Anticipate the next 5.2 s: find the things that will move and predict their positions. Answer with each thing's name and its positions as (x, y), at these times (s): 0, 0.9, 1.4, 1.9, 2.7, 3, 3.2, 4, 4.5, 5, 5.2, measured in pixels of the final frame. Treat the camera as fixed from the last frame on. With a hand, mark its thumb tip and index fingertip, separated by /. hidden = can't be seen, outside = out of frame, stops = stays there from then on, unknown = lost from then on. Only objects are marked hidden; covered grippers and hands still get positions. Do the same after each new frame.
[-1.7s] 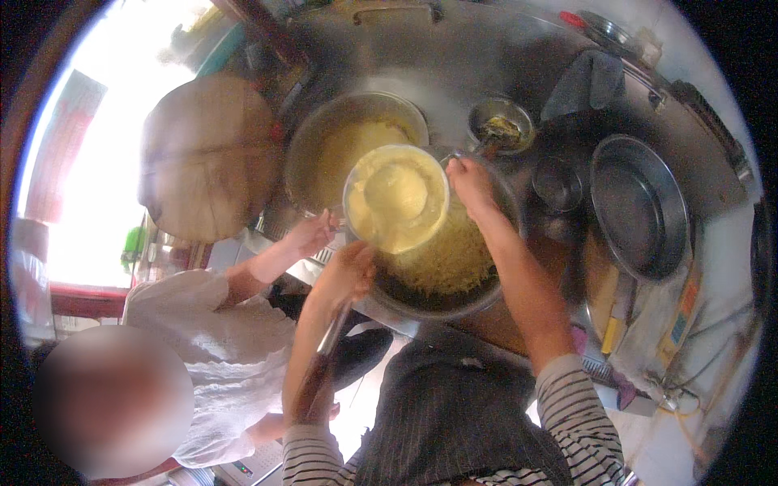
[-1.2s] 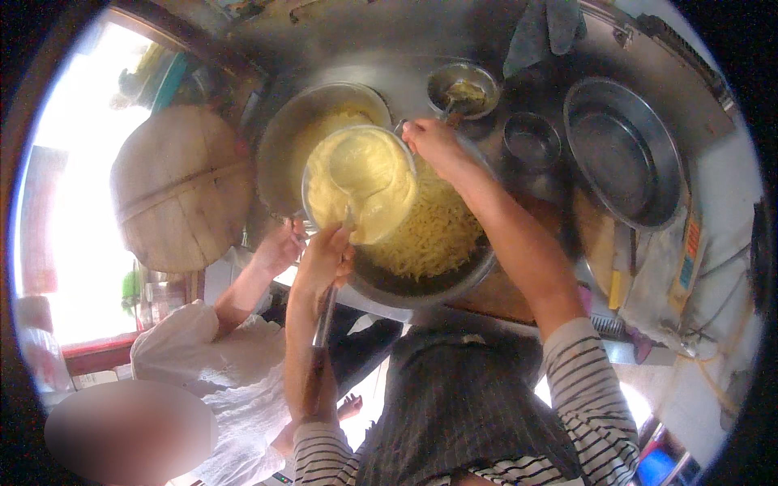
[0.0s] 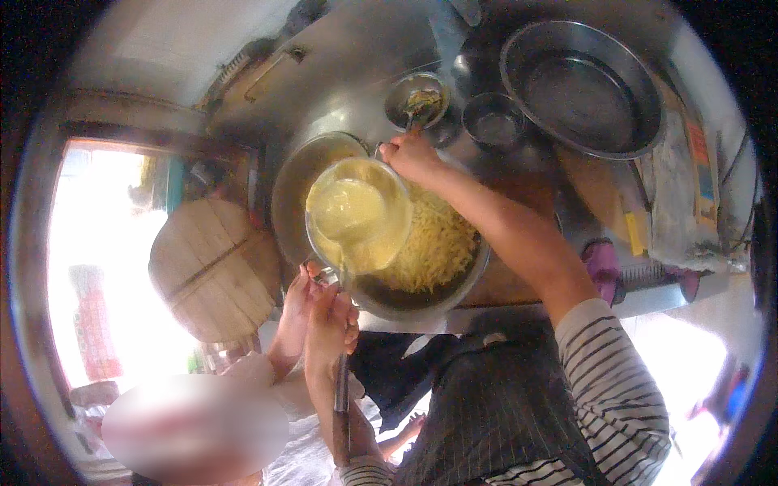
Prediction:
two-handled metal strainer of yellow batter: (357, 215) (379, 213) (397, 208) (385, 207) (383, 209) (382, 215) (383, 208) (365, 207) (340, 203) (342, 199) (335, 202)
long-handled metal ladle: (344, 261) (374, 264) (381, 272) (368, 261) (366, 253) (373, 280) (378, 263) (354, 244) (313, 264) (308, 263) (297, 258)
left hand: (349, 293)/(353, 285) (372, 295)/(375, 280) (359, 282)/(372, 283) (346, 265)/(361, 274) (360, 282)/(365, 279) (363, 304)/(369, 297) (377, 292)/(379, 290) (325, 254)/(353, 264) (312, 278)/(325, 281) (309, 274)/(316, 284) (295, 271)/(308, 276)
right hand: (381, 145)/(390, 152) (401, 142)/(411, 152) (425, 136)/(431, 144) (412, 142)/(419, 148) (407, 139)/(414, 144) (406, 141)/(416, 148) (406, 141)/(416, 147) (385, 141)/(395, 147) (368, 136)/(379, 141) (363, 132)/(375, 145) (360, 130)/(372, 149)

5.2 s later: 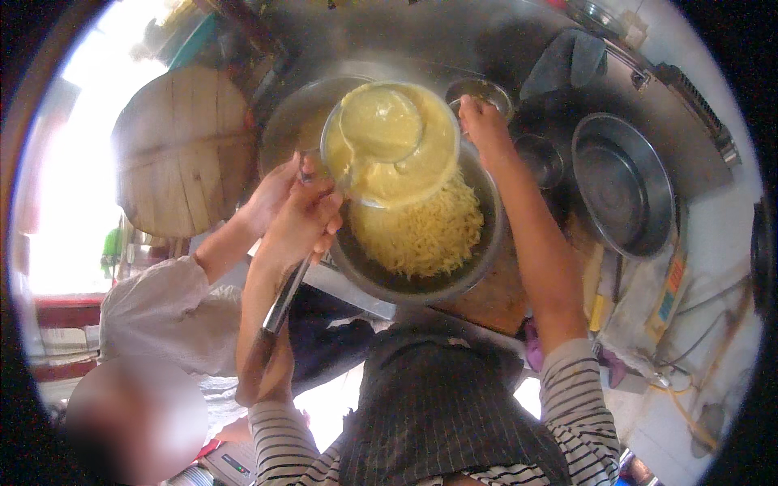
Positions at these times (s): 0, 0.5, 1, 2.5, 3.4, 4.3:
two-handled metal strainer of yellow batter: (390, 145) (385, 153) (403, 172) (416, 172) (417, 184) (417, 189)
long-handled metal ladle: (346, 180) (340, 184) (382, 216) (363, 199) (273, 104) (320, 168)
left hand: (338, 193)/(347, 206) (341, 195)/(355, 205) (374, 217)/(383, 223) (374, 232)/(380, 233) (254, 118)/(283, 125) (349, 201)/(341, 207)
right hand: (465, 97)/(458, 120) (456, 108)/(452, 126) (459, 129)/(455, 142) (476, 131)/(475, 139) (483, 148)/(482, 164) (488, 149)/(483, 168)

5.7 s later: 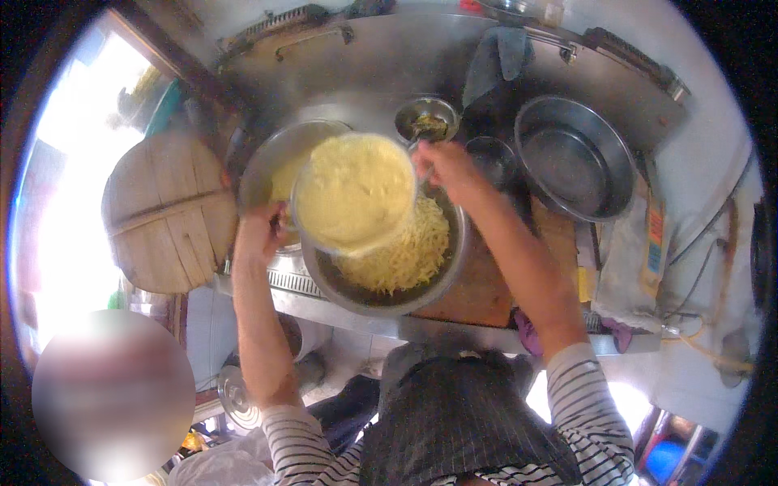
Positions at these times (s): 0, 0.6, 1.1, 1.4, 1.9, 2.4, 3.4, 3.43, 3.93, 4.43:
two-handled metal strainer of yellow batter: (354, 193) (373, 205) (376, 222) (373, 227) (361, 193) (364, 215) (571, 145) (570, 150) (569, 164) (575, 158)
left hand: (278, 202)/(282, 208) (307, 217)/(310, 220) (306, 233)/(313, 241) (306, 237)/(312, 241) (276, 205)/(285, 207) (289, 224)/(293, 225) (529, 116)/(528, 118) (529, 123)/(529, 124) (522, 140)/(521, 135) (316, 273)/(311, 275)
right hand: (422, 149)/(420, 163) (435, 161)/(432, 176) (435, 180)/(430, 194) (434, 187)/(429, 200) (430, 146)/(425, 159) (418, 183)/(414, 192) (624, 153)/(617, 159) (621, 158)/(614, 164) (619, 174)/(620, 174) (535, 273)/(533, 270)

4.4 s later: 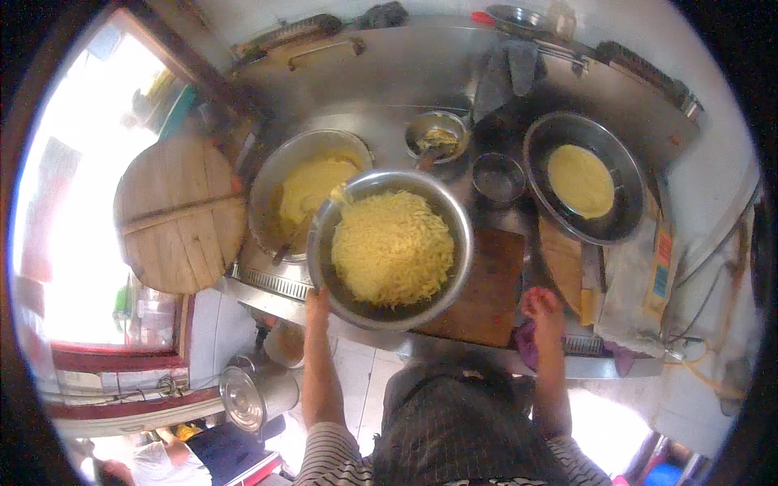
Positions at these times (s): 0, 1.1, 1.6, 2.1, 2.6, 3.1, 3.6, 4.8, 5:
large steel basin of yellow noodles: (390, 249) (391, 251) (391, 251) (391, 251) (391, 251) (391, 251) (415, 256) (412, 257) (406, 256)
left hand: (319, 286)/(315, 288) (335, 344)/(337, 345) (311, 328)/(312, 330) (319, 359)/(316, 358) (320, 339)/(319, 345) (326, 356)/(324, 354) (305, 306)/(311, 303) (358, 320)/(353, 306) (355, 319)/(352, 303)
right hand: (533, 292)/(531, 289) (355, 245)/(353, 240) (355, 252)/(349, 237) (374, 244)/(373, 234) (360, 260)/(360, 255) (299, 179)/(305, 171) (465, 247)/(476, 243) (429, 248)/(447, 243) (378, 255)/(386, 243)

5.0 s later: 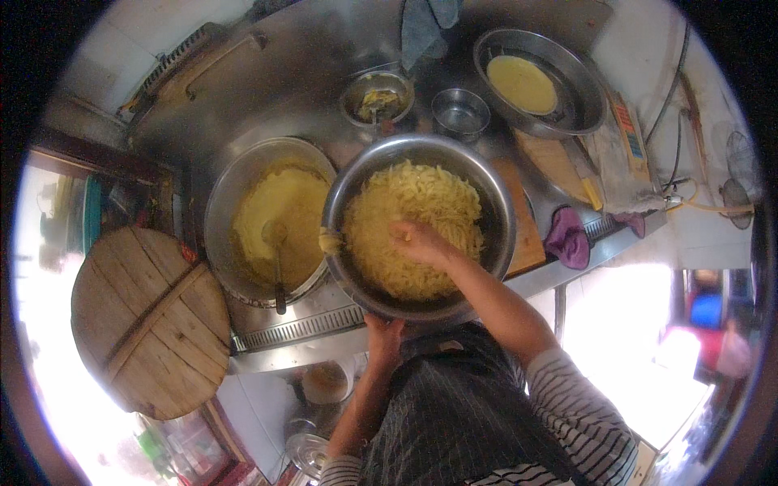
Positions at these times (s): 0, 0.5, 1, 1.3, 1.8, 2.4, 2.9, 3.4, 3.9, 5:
left hand: (402, 317)/(388, 303) (358, 318)/(355, 309) (345, 334)/(345, 328) (351, 341)/(352, 335) (349, 339)/(349, 331) (356, 317)/(354, 309) (357, 318)/(356, 310) (312, 247)/(332, 233) (360, 237)/(348, 221) (369, 283)/(368, 269)
right hand: (393, 239)/(392, 224) (507, 192)/(506, 188) (456, 180)/(452, 170) (431, 235)/(420, 221) (427, 201)/(417, 191) (526, 202)/(527, 195) (409, 246)/(403, 238) (356, 221)/(355, 225) (362, 216)/(357, 226) (367, 240)/(352, 234)

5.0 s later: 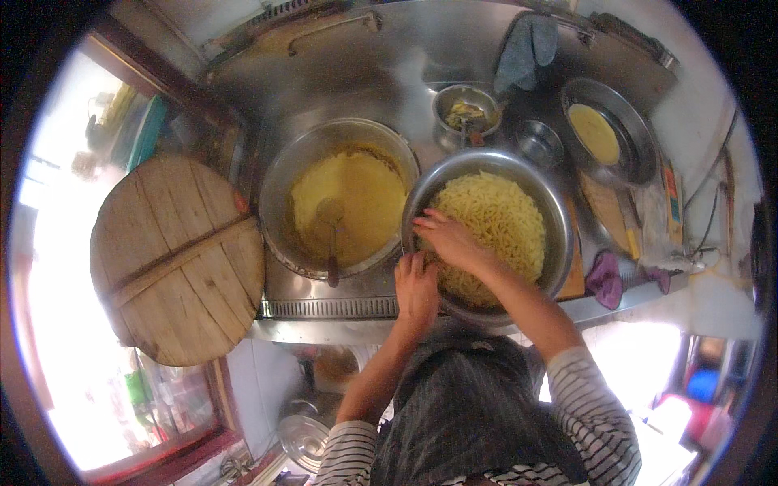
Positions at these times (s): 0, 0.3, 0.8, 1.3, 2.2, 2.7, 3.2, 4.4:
large steel basin of yellow noodles: (487, 237) (487, 237) (490, 237) (495, 244) (494, 243) (503, 243) stops
metal spatula with wooden handle: (472, 130) (472, 130) (472, 130) (472, 130) (472, 130) (472, 130) (479, 128) (393, 234)
left hand: (431, 276)/(433, 263) (418, 292)/(420, 281) (415, 264)/(408, 263) (449, 292)/(438, 294) (480, 284)/(480, 271) (394, 265)/(390, 252) (316, 321)/(313, 313) (393, 245)/(397, 261)
right hand: (435, 236)/(421, 228) (470, 246)/(462, 238) (565, 273)/(577, 258) (573, 262)/(576, 252) (577, 256)/(581, 245) (493, 161)/(492, 152) (481, 143)/(485, 136) (429, 272)/(428, 257)

